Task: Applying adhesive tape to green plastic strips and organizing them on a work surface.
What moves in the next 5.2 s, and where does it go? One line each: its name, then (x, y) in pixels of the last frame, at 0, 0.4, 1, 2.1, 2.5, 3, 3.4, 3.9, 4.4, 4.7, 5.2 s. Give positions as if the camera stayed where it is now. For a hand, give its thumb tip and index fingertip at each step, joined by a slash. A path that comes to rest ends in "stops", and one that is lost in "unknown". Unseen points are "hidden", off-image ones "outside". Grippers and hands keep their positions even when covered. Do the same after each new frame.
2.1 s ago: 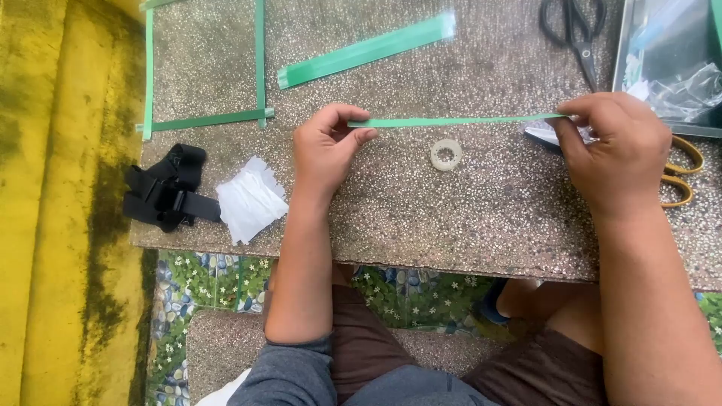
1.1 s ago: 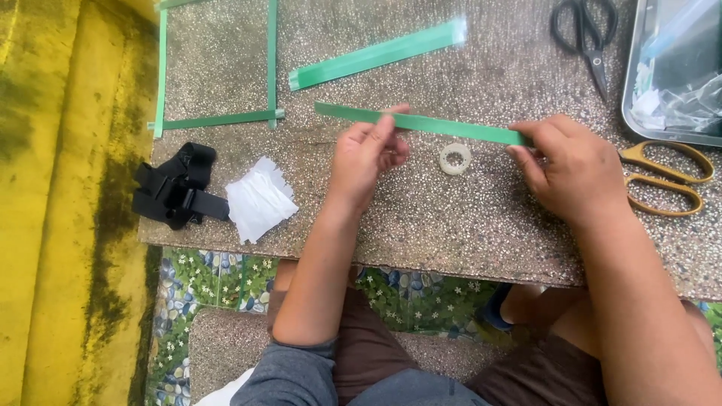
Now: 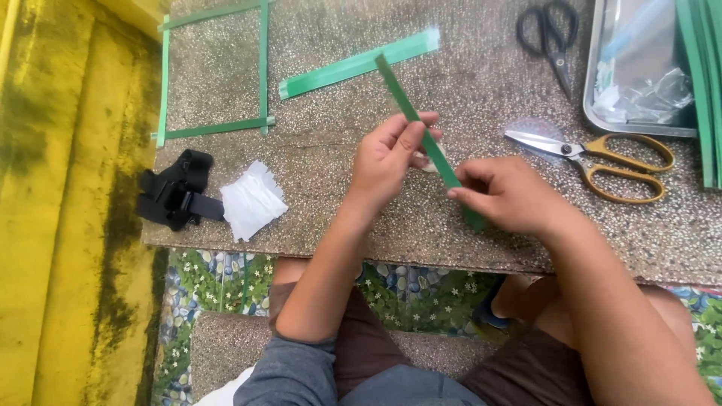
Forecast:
green plastic strip: (430, 144) (515, 82) (538, 59) (493, 118) (492, 118) (494, 115) (493, 115) (438, 133) (415, 142) (408, 144) (418, 129)
bundle of taped green strips: (359, 64) (370, 66) outside (330, 46) (342, 24) (321, 41) (326, 43) (325, 60) stops
left hand: (419, 122)/(434, 115) (374, 83)/(373, 62) (347, 26)/outside (344, 71)/(366, 57) (356, 68)/(342, 61) (320, 65)/(318, 62) (333, 63)/(308, 61) (364, 89)/(378, 90) (351, 108)/(366, 103) (345, 113)/(358, 112) (404, 122)/(400, 113)
right hand: (453, 199)/(452, 197) (499, 131)/(504, 143) (513, 122)/(516, 135) (489, 152)/(497, 136) (488, 150)/(499, 133) (493, 149)/(500, 131) (490, 147)/(495, 132) (480, 167)/(480, 162) (459, 165)/(468, 163) (457, 160)/(466, 166) (447, 170)/(448, 168)

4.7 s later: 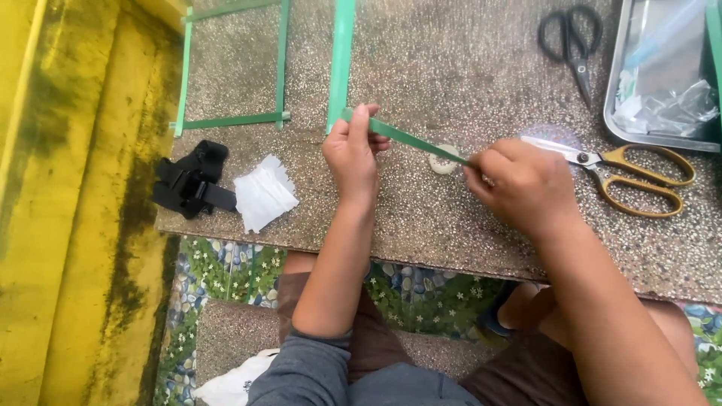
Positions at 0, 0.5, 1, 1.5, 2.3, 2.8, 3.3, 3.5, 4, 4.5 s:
green plastic strip: (422, 144) (433, 129) (420, 109) (348, 56) (341, 54) stops
green plastic strip: hidden hidden hidden hidden hidden hidden hidden (618, 146) (428, 125) (429, 120)
left hand: (361, 110)/(374, 109) (420, 121)/(415, 112) (429, 115)/(413, 92) (346, 54)/(348, 41) (366, 60)/(362, 52) (405, 120)/(410, 113) (415, 129)/(422, 123) (417, 130)/(425, 122) (379, 115)/(389, 112) (366, 112)/(383, 111)
right hand: (471, 163)/(480, 169) (461, 172)/(461, 170) (461, 162)/(463, 148) (489, 146)/(485, 134) (607, 114)/(603, 99) outside unknown

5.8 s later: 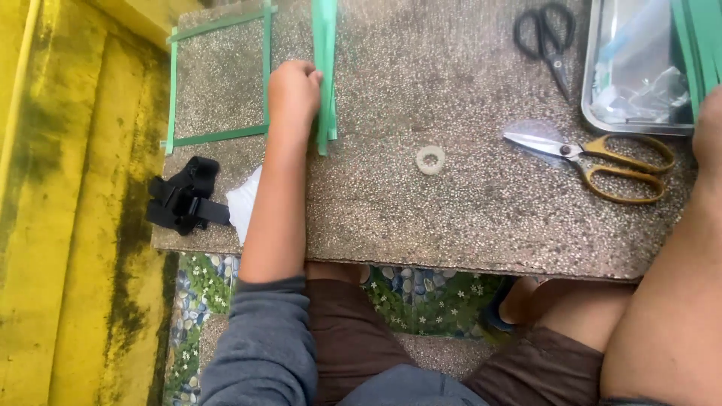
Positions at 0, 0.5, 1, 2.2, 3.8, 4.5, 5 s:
green plastic strip: hidden hidden hidden (415, 110) (348, 71) stops
green plastic strip: hidden hidden hidden hidden (693, 53) (421, 131) (426, 134)
left hand: (316, 73)/(315, 72) (366, 114)/(374, 109) (401, 135)/(411, 130) (325, 111)/(328, 90) (397, 134)/(405, 126) (362, 124)/(367, 125) (365, 127)/(364, 129)

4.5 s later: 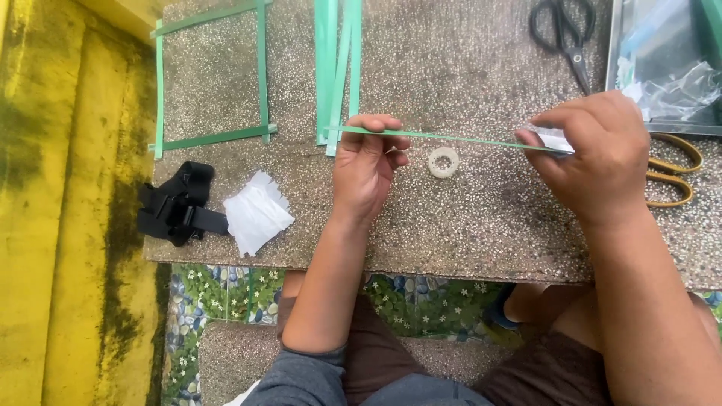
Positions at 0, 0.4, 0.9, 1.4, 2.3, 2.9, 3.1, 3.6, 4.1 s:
green plastic strip: (442, 138) (447, 141) (385, 114) (336, 65) (352, 73) stops
green plastic strip: hidden hidden hidden hidden outside (452, 136) (443, 141) (453, 152) (489, 183)
left hand: (374, 129)/(380, 130) (378, 132)/(378, 135) (407, 128)/(416, 135) (338, 84)/(326, 75) (405, 135)/(414, 126) (377, 134)/(386, 136) (384, 134)/(389, 140) (391, 146)/(408, 145) (419, 150)/(430, 165)
right hand: (515, 127)/(540, 125) (511, 143)/(541, 130) (482, 185)/(493, 148) (705, 104)/outside (721, 69)/outside (511, 125)/(530, 130) (506, 130)/(525, 135) (475, 148)/(465, 146) (442, 179)/(444, 177)

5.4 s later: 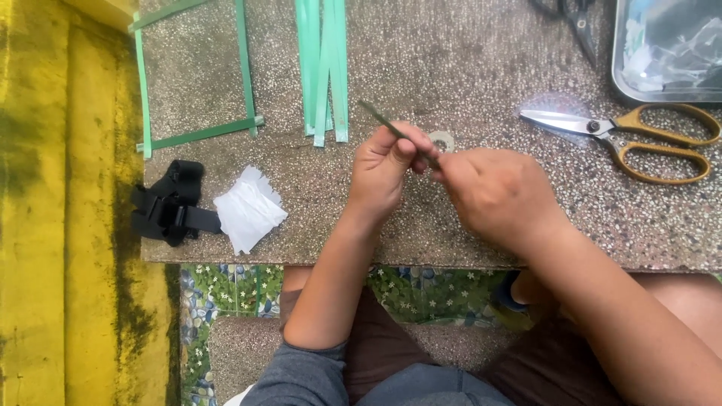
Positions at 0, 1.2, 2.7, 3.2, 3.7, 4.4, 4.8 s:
green plastic strip: (434, 164) (427, 117) (325, 56) stops
green plastic strip: hidden hidden hidden outside (422, 118) (387, 131) (379, 150)
green plastic strip: hidden hidden hidden outside (721, 58) stops
left hand: (408, 142)/(426, 144) (362, 109)/(371, 96) (376, 106)/(386, 104) (401, 118)/(413, 112) (386, 119)/(381, 115) (429, 138)/(433, 132) (444, 139)/(439, 149)
right hand: (453, 170)/(452, 172) (506, 135)/(503, 132) unknown

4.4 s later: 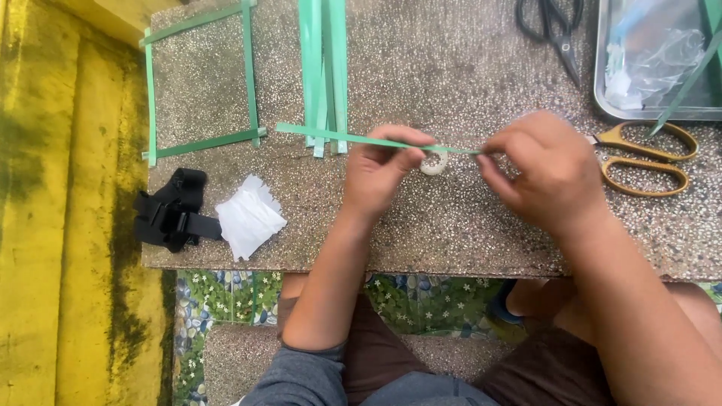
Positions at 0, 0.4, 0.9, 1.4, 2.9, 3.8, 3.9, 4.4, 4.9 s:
green plastic strip: (384, 142) (376, 160) (368, 149) (378, 161) (325, 59) (313, 78) stops
green plastic strip: hidden hidden hidden hidden hidden hidden (693, 26) (432, 133) (429, 140)
green plastic strip: (693, 77) (693, 77) (693, 77) (693, 77) outside (649, 61) stops
left hand: (423, 150)/(427, 144) (437, 151)/(433, 160) (447, 153)/(446, 152) (429, 159)/(431, 149) (343, 90)/(330, 82) (394, 136)/(404, 131) (393, 135)/(403, 127) (371, 131)/(376, 127) (400, 145)/(398, 139)
right hand: (479, 151)/(491, 154) (465, 154)/(477, 168) (463, 154)/(471, 159) (485, 138)/(501, 138) (699, 55)/outside (719, 82)/(715, 80) (706, 56)/(702, 48) (504, 125)/(507, 133) (496, 133)/(504, 141)

